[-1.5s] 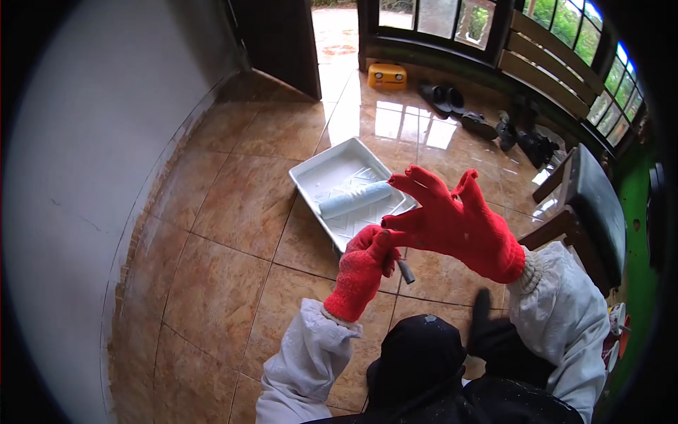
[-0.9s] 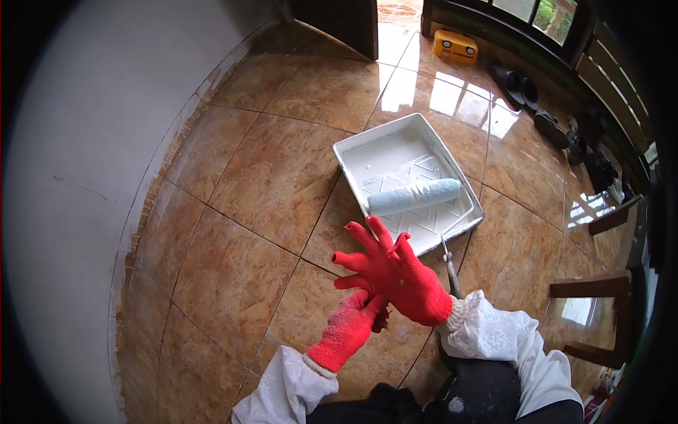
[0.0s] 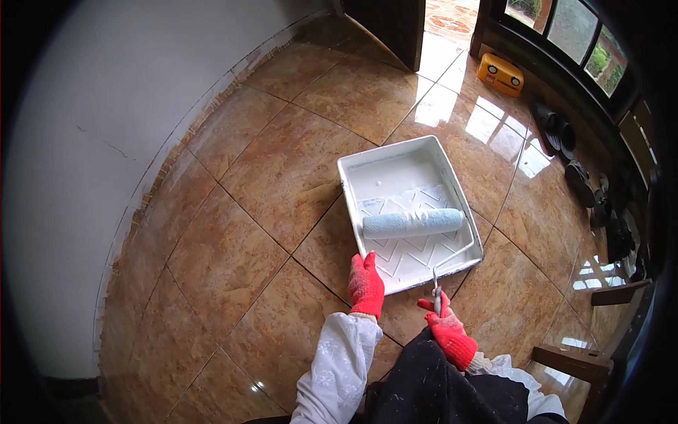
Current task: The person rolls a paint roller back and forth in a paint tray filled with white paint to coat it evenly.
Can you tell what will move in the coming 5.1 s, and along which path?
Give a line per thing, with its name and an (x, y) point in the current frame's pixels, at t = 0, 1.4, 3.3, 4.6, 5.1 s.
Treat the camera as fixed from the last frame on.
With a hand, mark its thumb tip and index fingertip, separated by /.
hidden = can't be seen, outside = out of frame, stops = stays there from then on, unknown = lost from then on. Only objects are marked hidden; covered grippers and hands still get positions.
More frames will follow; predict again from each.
paint roller with pale blue sleeve: (413, 224) (377, 178) (367, 183) (394, 190) (397, 187)
white paint tray: (409, 214) (376, 221) (373, 225) stops
left hand: (371, 252)/(365, 261) (364, 281)/(350, 276) (369, 305)/(350, 287) (364, 290)/(349, 279) (366, 289)/(349, 279)
right hand: (428, 318)/(437, 288) (421, 254)/(423, 230) (416, 249)/(414, 227) (447, 269)/(447, 247) (447, 267)/(448, 244)

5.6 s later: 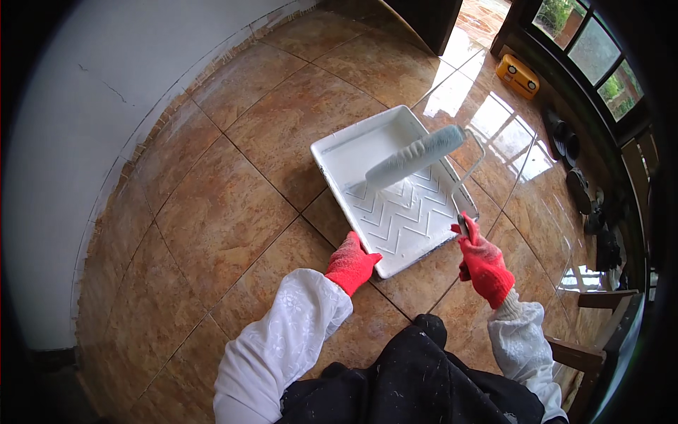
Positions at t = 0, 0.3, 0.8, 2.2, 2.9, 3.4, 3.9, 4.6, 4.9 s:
paint roller with pale blue sleeve: (416, 157) (448, 148) (441, 166) (419, 162) (407, 192) (398, 192) (380, 162) (395, 146) (407, 134)
left hand: (379, 256)/(361, 244) (380, 256)/(362, 244) (379, 253)/(363, 247) (374, 238)/(351, 227) (379, 247)/(358, 238) (382, 248)/(358, 239) (383, 248)/(358, 239) (382, 248)/(359, 238) (383, 246)/(355, 235)
right hand: (465, 240)/(465, 218) (483, 231)/(487, 210) (479, 245)/(478, 229) (470, 242)/(471, 223) (455, 276)/(452, 261) (451, 267)/(445, 260) (434, 228)/(431, 219) (448, 230)/(450, 210) (457, 214)/(459, 193)

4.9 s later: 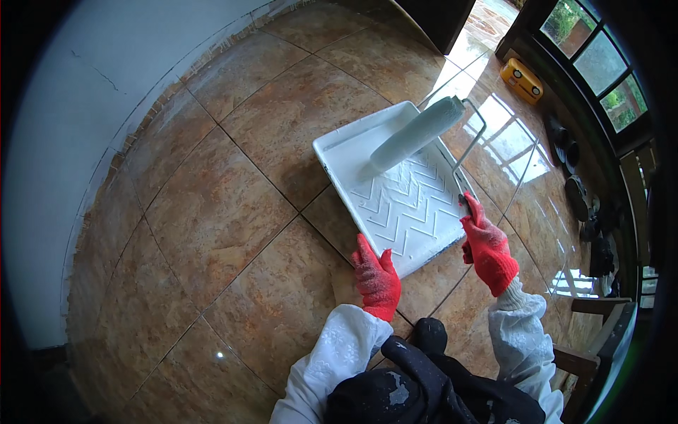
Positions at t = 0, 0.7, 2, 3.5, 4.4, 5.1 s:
paint roller with pale blue sleeve: (417, 135) (424, 131) (391, 136) (404, 145) (422, 122) (385, 134)
left hand: (387, 249)/(358, 236) (375, 230)/(349, 219) stops
right hand: (465, 219)/(467, 198) (462, 209)/(465, 190) (443, 210)/(443, 193) (453, 219)/(454, 203) (456, 199)/(458, 183) (440, 207)/(439, 190)

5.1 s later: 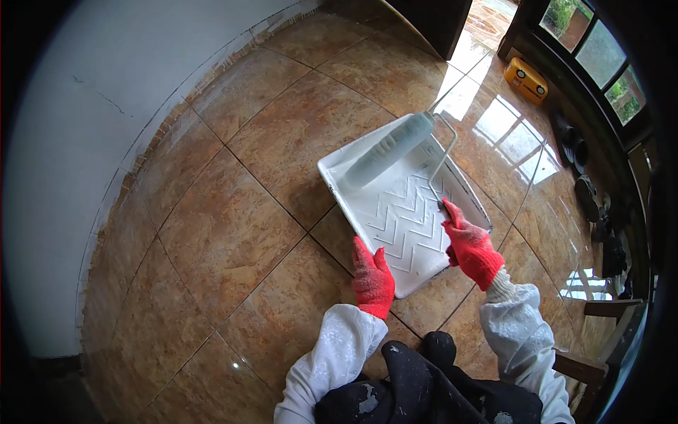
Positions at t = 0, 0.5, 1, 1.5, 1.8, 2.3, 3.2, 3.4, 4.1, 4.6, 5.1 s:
paint roller with pale blue sleeve: (390, 151) (388, 155) (391, 149) (421, 131) (403, 151) (415, 131) (426, 174) (426, 193) (421, 225) (418, 219) (414, 208)
left hand: (383, 250)/(356, 240) (384, 250)/(355, 239) (383, 250)/(356, 239) (382, 250)/(355, 239) (382, 250)/(355, 239) (383, 250)/(355, 239) (383, 249)/(356, 237) (387, 259)/(359, 247) (418, 288)/(364, 254) (420, 293)/(363, 252) (420, 294)/(364, 251)
right hand: (447, 223)/(446, 205) (449, 230)/(447, 209) (449, 224)/(447, 206) (463, 207)/(463, 189) (460, 227)/(457, 207) (460, 209)/(460, 191) (478, 261)/(479, 243) (480, 277)/(479, 263) (479, 296)/(474, 310) (472, 300)/(474, 275) (467, 288)/(469, 262)

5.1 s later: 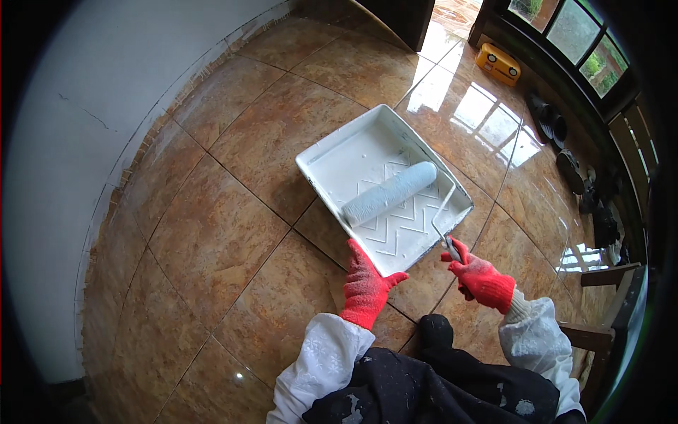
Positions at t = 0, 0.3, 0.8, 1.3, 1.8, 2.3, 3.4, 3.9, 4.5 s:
paint roller with pale blue sleeve: (390, 193) (373, 173) (407, 168) (393, 151) (407, 159) (410, 159) (412, 145) (415, 146) (415, 127)
right hand: (453, 265)/(452, 241) (434, 242)/(433, 219) (470, 259)/(468, 229) (450, 240)/(453, 211) (465, 245)/(467, 214) (471, 242)/(471, 208) (468, 226)/(470, 196) (470, 223)/(472, 195) (469, 203)/(467, 176)

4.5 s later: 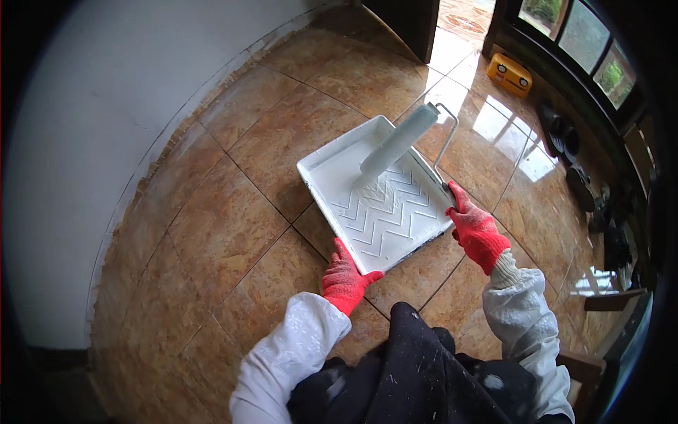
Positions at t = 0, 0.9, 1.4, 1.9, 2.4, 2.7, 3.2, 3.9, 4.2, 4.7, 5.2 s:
paint roller with pale blue sleeve: (400, 141) (381, 182) (380, 209) (371, 192) (363, 189) (372, 198) (370, 192) (366, 189) (350, 165) (375, 144) (360, 157)
left hand: (381, 277)/(333, 240) (355, 249)/(326, 250) (362, 248)/(337, 250) (365, 247)/(338, 250) (369, 248)/(339, 251) (370, 248)/(341, 252) (368, 249)/(345, 252) (370, 247)/(348, 252) (372, 248)/(349, 253) (370, 248)/(348, 253) (368, 248)/(341, 251)
right hand: (450, 215)/(452, 188) (448, 251)/(449, 223) (437, 275)/(436, 254) (426, 256)/(427, 237) (419, 248)/(422, 228) (433, 261)/(435, 240) (415, 264)/(418, 242) (399, 260)/(409, 237) (398, 239)/(403, 213) (419, 219)/(423, 191) (417, 227)/(417, 198)

